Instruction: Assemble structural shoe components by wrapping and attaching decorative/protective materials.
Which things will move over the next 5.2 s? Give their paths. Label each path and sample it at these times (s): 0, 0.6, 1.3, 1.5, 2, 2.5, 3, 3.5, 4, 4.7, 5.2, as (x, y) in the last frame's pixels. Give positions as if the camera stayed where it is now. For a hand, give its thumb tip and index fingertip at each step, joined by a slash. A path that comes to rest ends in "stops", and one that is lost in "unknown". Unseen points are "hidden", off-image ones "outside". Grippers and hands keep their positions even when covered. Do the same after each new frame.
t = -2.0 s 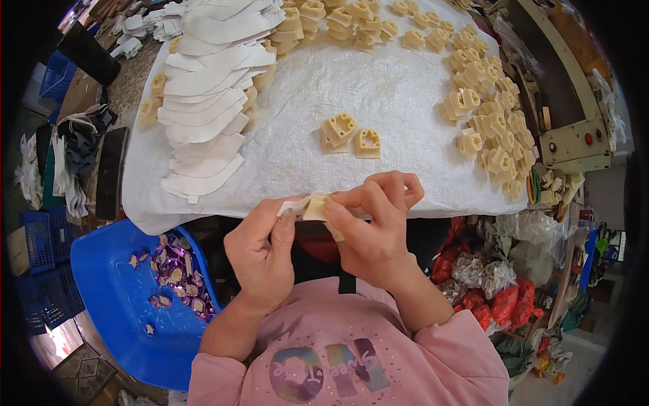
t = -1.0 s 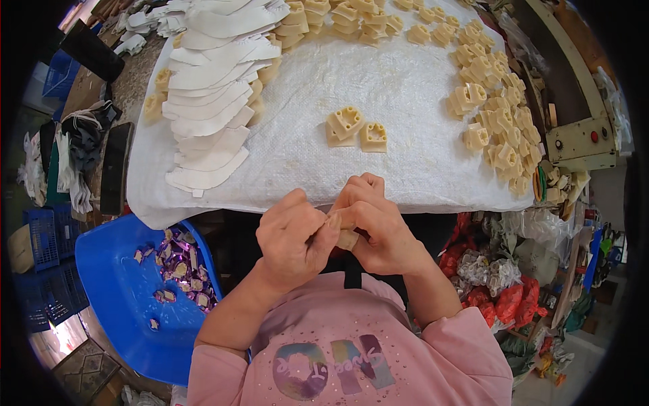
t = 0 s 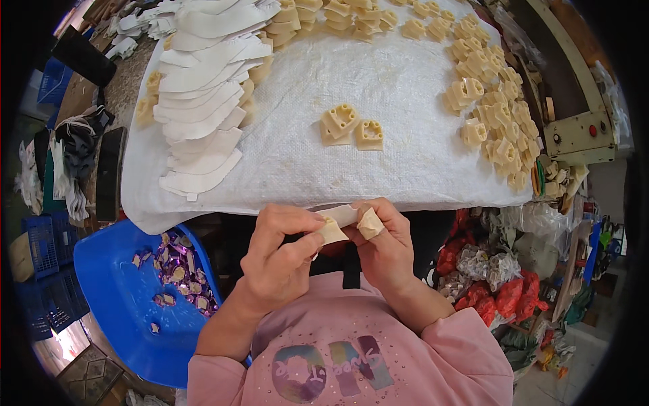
beige plastic heel block: (331, 230) (333, 216) (337, 223) (334, 217) (339, 217) (345, 204) (328, 230) (324, 228) (316, 210) (326, 213) (336, 224)
purple foil strip with white backing: (342, 214) (346, 219) (337, 210) (310, 210) (324, 217) (327, 214) (323, 210) (319, 214) (308, 195) (319, 195) (329, 243)
left hand: (320, 242)/(321, 238) (320, 232)/(324, 233) (328, 226)/(322, 215) (321, 214)/(316, 198) (336, 215)/(328, 208) (326, 242)/(323, 210) (316, 217)/(321, 177) (309, 216)/(305, 173) (305, 200)/(309, 162) (332, 231)/(315, 187) (333, 229)/(325, 199)
right hand: (367, 215)/(348, 207) (360, 215)/(337, 219) (336, 199)/(326, 174) (343, 213)/(336, 192) (341, 211)/(347, 205) (345, 217)/(346, 182) (345, 208)/(328, 196) (319, 225)/(303, 210) (328, 212)/(310, 184) (347, 183)/(332, 198) (346, 202)/(333, 197)

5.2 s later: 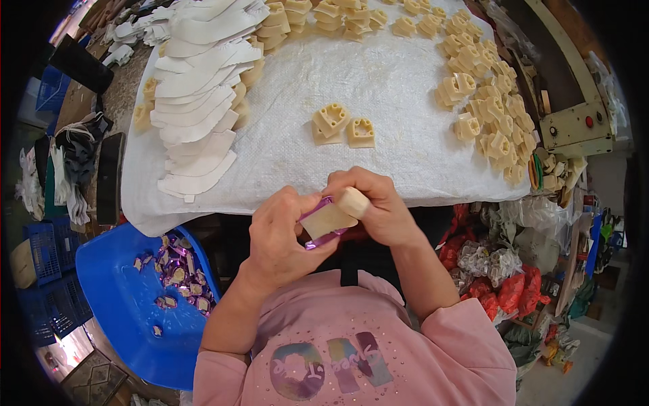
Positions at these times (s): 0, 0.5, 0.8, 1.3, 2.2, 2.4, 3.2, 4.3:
beige plastic heel block: (328, 220) (317, 213) (315, 210) (310, 216) (172, 271) hidden hidden hidden
purple foil strip with white backing: (321, 240) (323, 192) (317, 189) (311, 212) (173, 274) hidden hidden hidden
left hand: (326, 226)/(315, 196) (335, 214)/(305, 198) (328, 206)/(302, 196) (322, 234)/(314, 225) (169, 274)/(158, 264) (158, 251)/(145, 238) (207, 194)/(199, 185) (206, 196)/(202, 183)
right hand: (337, 199)/(324, 195) (347, 186)/(317, 189) (330, 191)/(316, 182) (333, 222)/(311, 200) (235, 161)/(217, 152) (220, 167)/(207, 163) (190, 161)/(193, 160) (314, 100)/(318, 94)

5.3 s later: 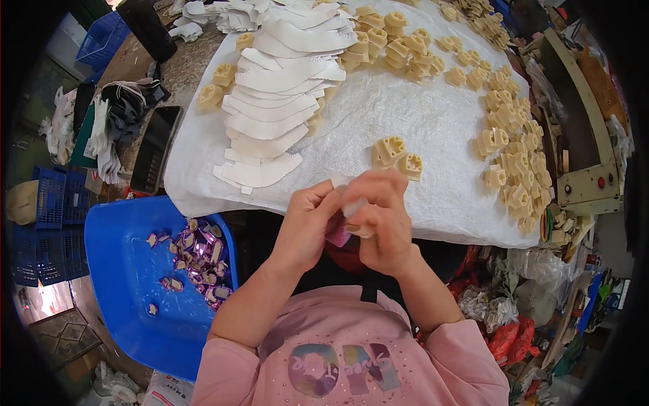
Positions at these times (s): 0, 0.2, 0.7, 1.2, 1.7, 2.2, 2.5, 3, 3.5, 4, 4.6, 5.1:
beige plastic heel block: (411, 167) (411, 167) (411, 167) (409, 166) (417, 204) (375, 233) (383, 231) (374, 222) (366, 217) (372, 226) (368, 228) (366, 233)
purple foil strip with white backing: (339, 225) (422, 245) (383, 214) (332, 199) (337, 194) (344, 209) (349, 214) (348, 215) (349, 224) (362, 225) (363, 238) (387, 220)
purple foil strip with white backing: (341, 193) (314, 182) (276, 171) stops
left hand: (341, 189)/(356, 182) (300, 171)/(308, 161) (245, 181)/(249, 151) (337, 197)/(349, 192) (326, 193)/(345, 179) (341, 215)/(366, 202) (349, 225)/(372, 212) (339, 215)/(351, 205) (354, 226)/(355, 211) (356, 227)/(357, 214) (371, 237)/(366, 232) (355, 238)/(363, 239)
right hand: (351, 219)/(353, 218) (449, 221)/(453, 219) (394, 203)/(397, 198) (428, 181)/(418, 161) (418, 214)/(426, 189) (373, 234)/(392, 223) (385, 228)/(402, 217) (381, 229)/(392, 225) (377, 238)/(376, 236) (375, 239)/(379, 229) (369, 246)/(375, 236) (389, 232)/(378, 218)

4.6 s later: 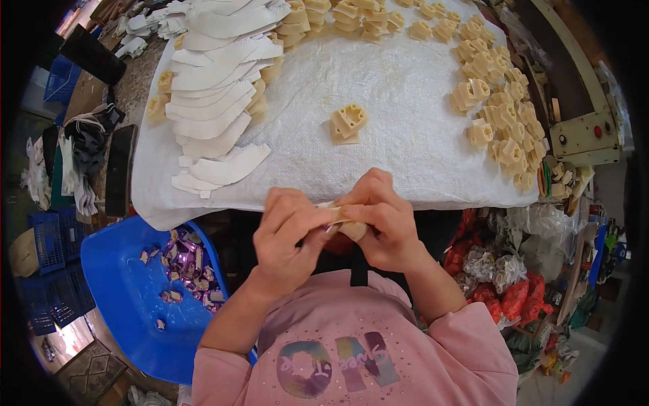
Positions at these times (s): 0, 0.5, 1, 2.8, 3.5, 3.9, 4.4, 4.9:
beige plastic heel block: (333, 213) (326, 221) (344, 207) hidden (329, 234) (325, 224) (323, 209) (333, 213)
purple foil strip with white backing: (330, 225) (352, 201) (337, 198) (345, 208) (324, 218) (316, 207) (310, 203) (337, 211)
left hand: (338, 223)/(330, 218) (319, 227)/(323, 230) (336, 222)/(337, 215) (360, 231)/(353, 230) (328, 220)/(336, 183) (311, 218)/(311, 176) (264, 204)/(297, 159) (340, 230)/(318, 179)
right hand: (340, 232)/(341, 221) (357, 214)/(345, 199) (364, 209)/(346, 201) (373, 212)/(367, 167) (339, 214)/(326, 205) (331, 226)/(310, 208) (340, 208)/(319, 183) (345, 207)/(339, 197)

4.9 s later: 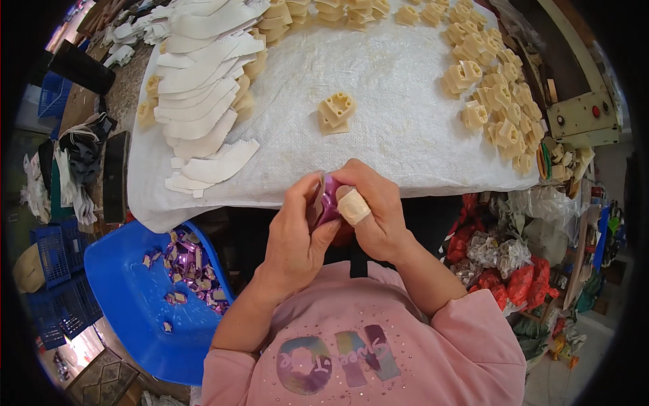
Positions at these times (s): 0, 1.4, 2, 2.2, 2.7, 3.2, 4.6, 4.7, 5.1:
beige plastic heel block: (320, 203) (317, 209) (178, 283) hidden hidden hidden hidden hidden hidden
purple foil strip with white backing: (327, 201) (323, 222) (173, 280) hidden hidden hidden hidden hidden hidden
purple foil strip with white backing: (219, 166) (219, 166) (219, 166) (219, 166) (214, 164) (210, 155) (304, 135) (313, 124) (306, 123)
left hand: (331, 220)/(305, 170) (324, 210)/(298, 194) (181, 274)/(159, 272) (146, 234)/(126, 225) (130, 169)/(107, 160) (134, 167)/(109, 153) (296, 143)/(315, 134) (310, 129)/(327, 119) (304, 123)/(312, 107)
right hand: (333, 196)/(329, 186) (321, 193)/(311, 181) (293, 164)/(285, 149) (257, 176)/(245, 161) (245, 173)/(239, 165) (248, 168)/(237, 158) (361, 123)/(348, 102) (363, 121)/(352, 102) (355, 121)/(348, 96)

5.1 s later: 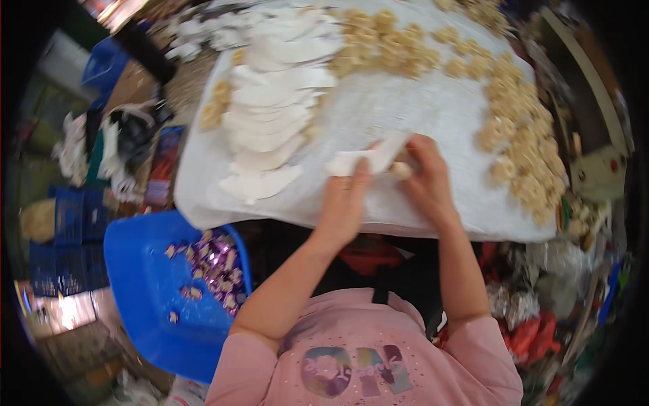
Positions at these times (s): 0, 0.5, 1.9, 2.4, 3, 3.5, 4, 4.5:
beige plastic heel block: hidden (431, 174) (378, 238) (386, 237) (372, 252) (366, 246) (390, 265) (386, 289)
purple foil strip with white backing: (369, 159) (351, 176) (355, 235) (369, 234) (377, 228) (385, 222) (378, 253) (374, 279)
left hand: (369, 160)/(374, 146) (351, 174)/(363, 166) (357, 240)/(360, 229) (365, 245)/(371, 227) (380, 253)/(369, 255) (357, 254)/(362, 257) (379, 275)/(382, 270) (374, 282)/(369, 287)
right hand: (406, 165)/(404, 141) (445, 190)/(438, 162) (392, 253)/(390, 248) (388, 246)/(391, 241) (381, 265)/(375, 261) (392, 261)/(390, 246) (410, 261)/(391, 251) (388, 280)/(381, 250)

